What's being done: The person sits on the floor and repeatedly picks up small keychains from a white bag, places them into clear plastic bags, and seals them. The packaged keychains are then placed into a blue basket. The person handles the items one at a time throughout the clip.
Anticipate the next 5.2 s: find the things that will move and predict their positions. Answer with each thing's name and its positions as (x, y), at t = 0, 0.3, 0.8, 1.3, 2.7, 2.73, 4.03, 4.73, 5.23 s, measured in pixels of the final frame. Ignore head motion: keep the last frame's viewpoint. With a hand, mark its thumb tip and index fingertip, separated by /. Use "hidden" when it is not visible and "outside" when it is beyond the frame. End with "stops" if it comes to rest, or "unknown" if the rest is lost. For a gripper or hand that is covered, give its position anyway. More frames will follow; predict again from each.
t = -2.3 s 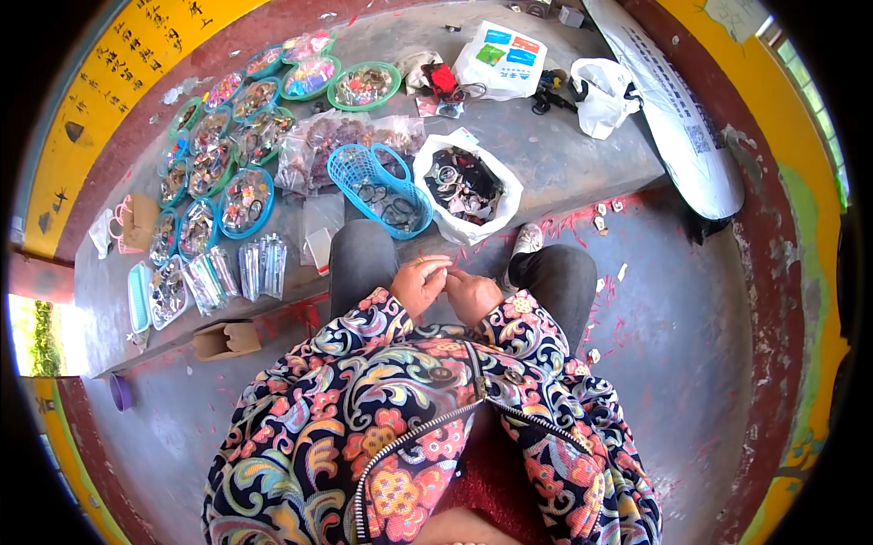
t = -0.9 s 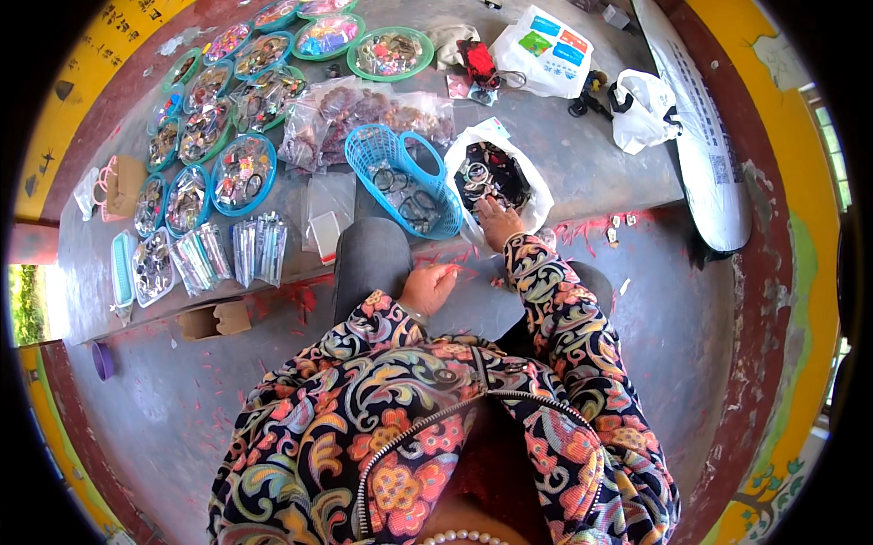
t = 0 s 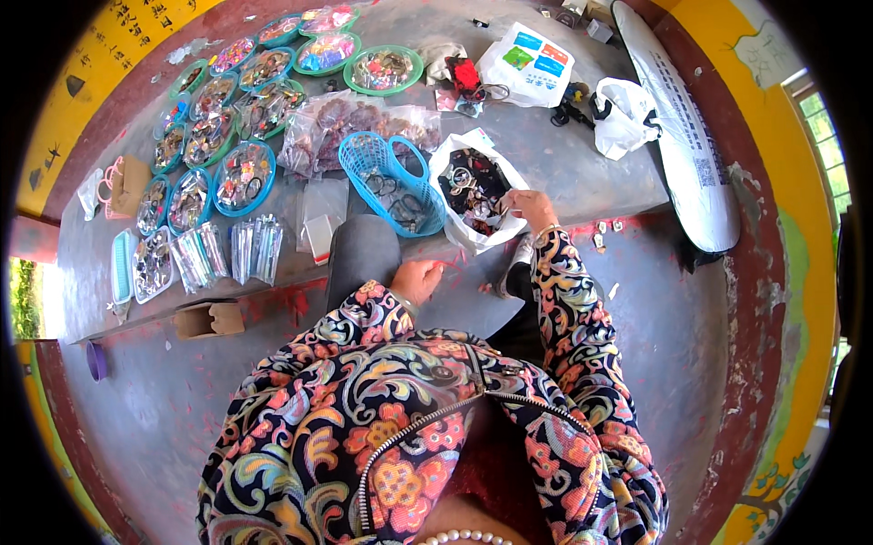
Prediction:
black hair tie with pink bow: hidden (515, 209) (519, 186) (516, 189) (511, 188) (511, 187) (523, 182) (529, 185) (523, 191)
small clear plastic bag with red strip: (436, 271) (440, 271) (437, 269) (478, 200) (452, 203) (452, 203) (460, 198) (484, 174) hidden
left hand: (441, 268)/(440, 271) (446, 267)/(444, 270) (440, 270)/(436, 275) (472, 201)/(480, 198) (442, 197)/(456, 198) (444, 198)/(458, 199) (457, 195)/(466, 199) (482, 171)/(489, 172) (501, 194)/(506, 196)
right hand: (514, 197)/(507, 198) (515, 204)/(511, 207) (520, 191)/(518, 181) (535, 192)/(522, 178) (543, 180)/(529, 174) (542, 180)/(528, 174) (557, 181)/(547, 174) (563, 184)/(556, 178) (554, 182)/(545, 179)

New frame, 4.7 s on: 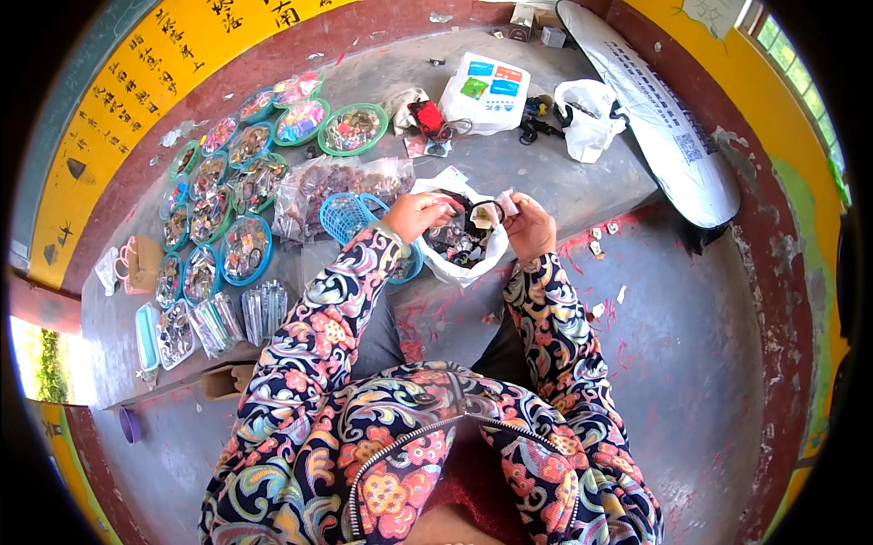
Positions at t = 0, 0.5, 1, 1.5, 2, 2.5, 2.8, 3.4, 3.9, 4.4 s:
black hair tie with pink bow: (491, 211) (483, 219) (478, 227) (473, 228) (469, 241) (472, 253) (472, 255) (470, 262) (468, 258) (471, 268)
small white and yellow paper tag: (483, 217) (476, 227) (475, 235) (472, 232) (464, 223) (473, 229) (468, 233) (484, 233) (483, 229) (478, 236)
left hand: (443, 209)/(452, 208) (459, 227)/(467, 227) (459, 240)/(464, 244) (454, 245)/(461, 245) (454, 261)/(460, 254) (459, 275)/(463, 272) (460, 274)/(464, 272) (455, 278)/(461, 275) (446, 271)/(453, 267) (435, 271)/(445, 267)
right hand: (524, 202)/(516, 198) (513, 203)/(502, 202) (503, 210)/(492, 209) (493, 209)/(483, 202) (482, 224)/(473, 217) (481, 236)/(470, 219) (478, 241)/(465, 227) (493, 214)/(488, 221) (495, 219)/(490, 219) (488, 226)/(480, 224)

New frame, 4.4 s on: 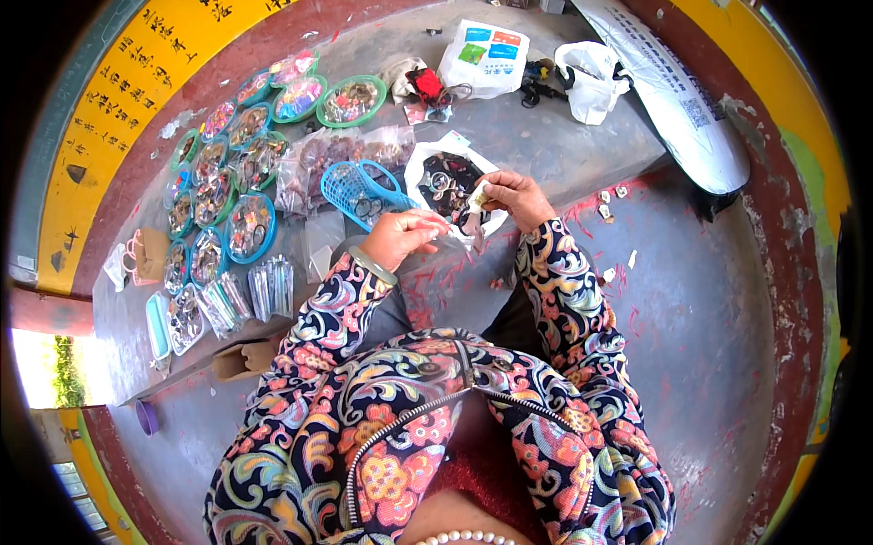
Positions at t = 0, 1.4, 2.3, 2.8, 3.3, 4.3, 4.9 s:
black hair tie with pink bow: (472, 229) (465, 256) (462, 269) hidden hidden (456, 286) (453, 282)
small white and yellow paper tag: (479, 196) (460, 227) (458, 242) (444, 241) (442, 249) (449, 254) (452, 254)
left hand: (434, 232)/(444, 227) (441, 237)/(444, 244) (445, 255)/(450, 257) (437, 250)/(432, 250) (442, 268)/(436, 262) (446, 280)/(440, 267) (441, 276)/(440, 272)
right hand: (488, 186)/(481, 184) (463, 213)/(453, 206) (457, 229)/(446, 217) (441, 244)/(448, 223) (445, 261)/(443, 241) (449, 264)/(447, 251) (455, 259)/(448, 254)

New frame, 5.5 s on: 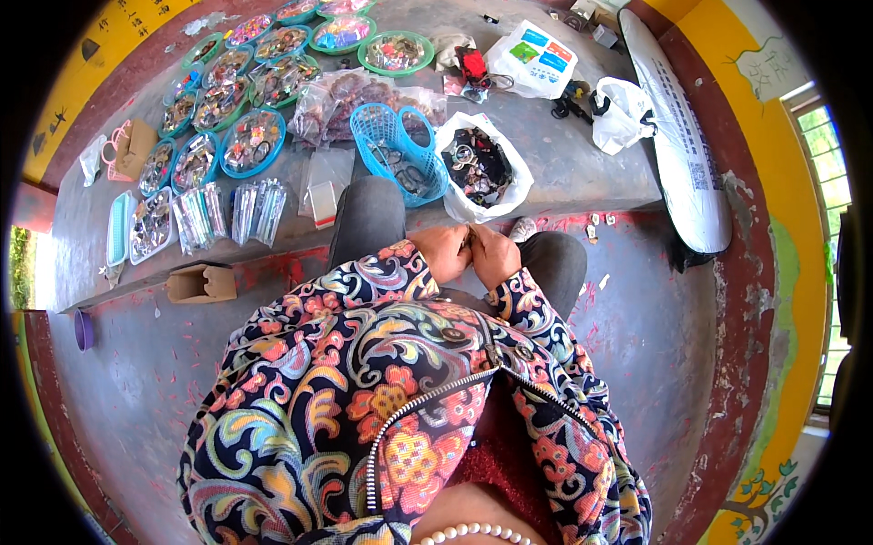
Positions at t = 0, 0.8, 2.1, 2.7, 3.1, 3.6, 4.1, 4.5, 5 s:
black hair tie with pink bow: (472, 254) (466, 257) (476, 251) (474, 248) (473, 237) (477, 242) (473, 241) (475, 222) (493, 237)
small clear plastic bag with red strip: hidden hidden (444, 269) (435, 267) (441, 260) (445, 264) (446, 268) (437, 250) (451, 258)
left hand: (470, 246)/(463, 242) (464, 240)/(460, 241) (463, 248)/(472, 235) (459, 250)/(456, 244) (460, 236)/(458, 231) (462, 242)/(462, 237) (468, 244)/(468, 240) (459, 222)/(461, 223) (477, 230)/(480, 233)
right hand: (477, 239)/(472, 227) (476, 244)/(470, 230) (501, 241)/(492, 236) (504, 238)/(498, 231) (507, 237)/(504, 229) (513, 238)/(509, 238) (506, 240)/(500, 242) (580, 234)/(570, 225) (490, 248)/(485, 236)

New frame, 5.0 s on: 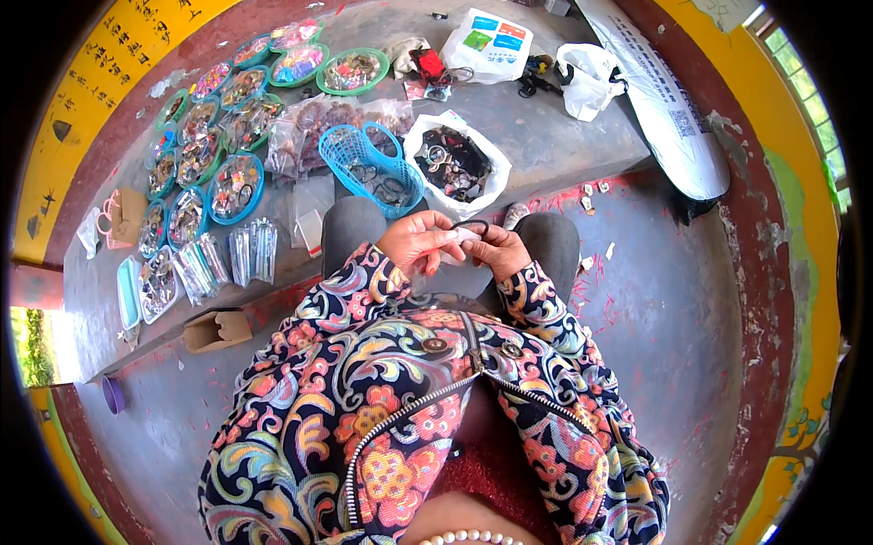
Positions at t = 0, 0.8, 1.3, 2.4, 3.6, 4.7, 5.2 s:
black hair tie with pink bow: (468, 232) (496, 230) (486, 230) (475, 239) hidden (472, 250) (469, 251)
small clear plastic bag with red strip: (428, 262) (434, 234) (440, 229) (443, 236) (448, 246) (454, 255) (453, 261)
left hand: (448, 228)/(453, 231) (426, 209)/(434, 224) (434, 226)/(441, 225) (443, 236)/(445, 234) (447, 234)/(454, 237) (454, 250)/(462, 239) (457, 252)/(470, 247)
right hand: (468, 243)/(462, 232) (505, 233)/(494, 214) (495, 231)/(497, 208) (491, 243)/(482, 235) (458, 272)/(450, 269) (477, 252)/(469, 240) (474, 254)/(468, 242)

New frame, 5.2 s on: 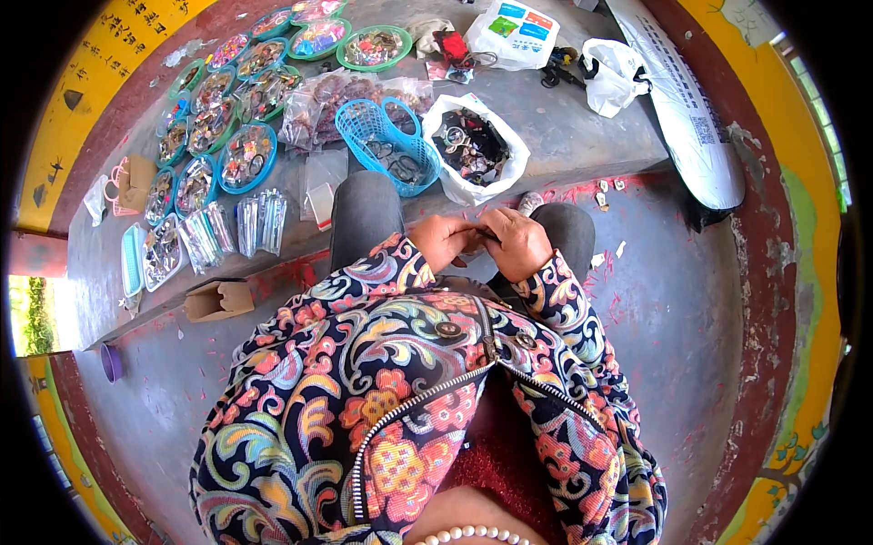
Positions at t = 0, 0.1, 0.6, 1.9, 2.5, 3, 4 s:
left hand: (473, 235)/(486, 231) (471, 233)/(485, 231) (463, 218)/(477, 221) stops
right hand: (490, 238)/(485, 225) (489, 239)/(484, 225) (489, 235)/(490, 210) (495, 242)/(487, 219) (481, 245)/(482, 238) (473, 256)/(466, 243) (482, 231)/(481, 220)

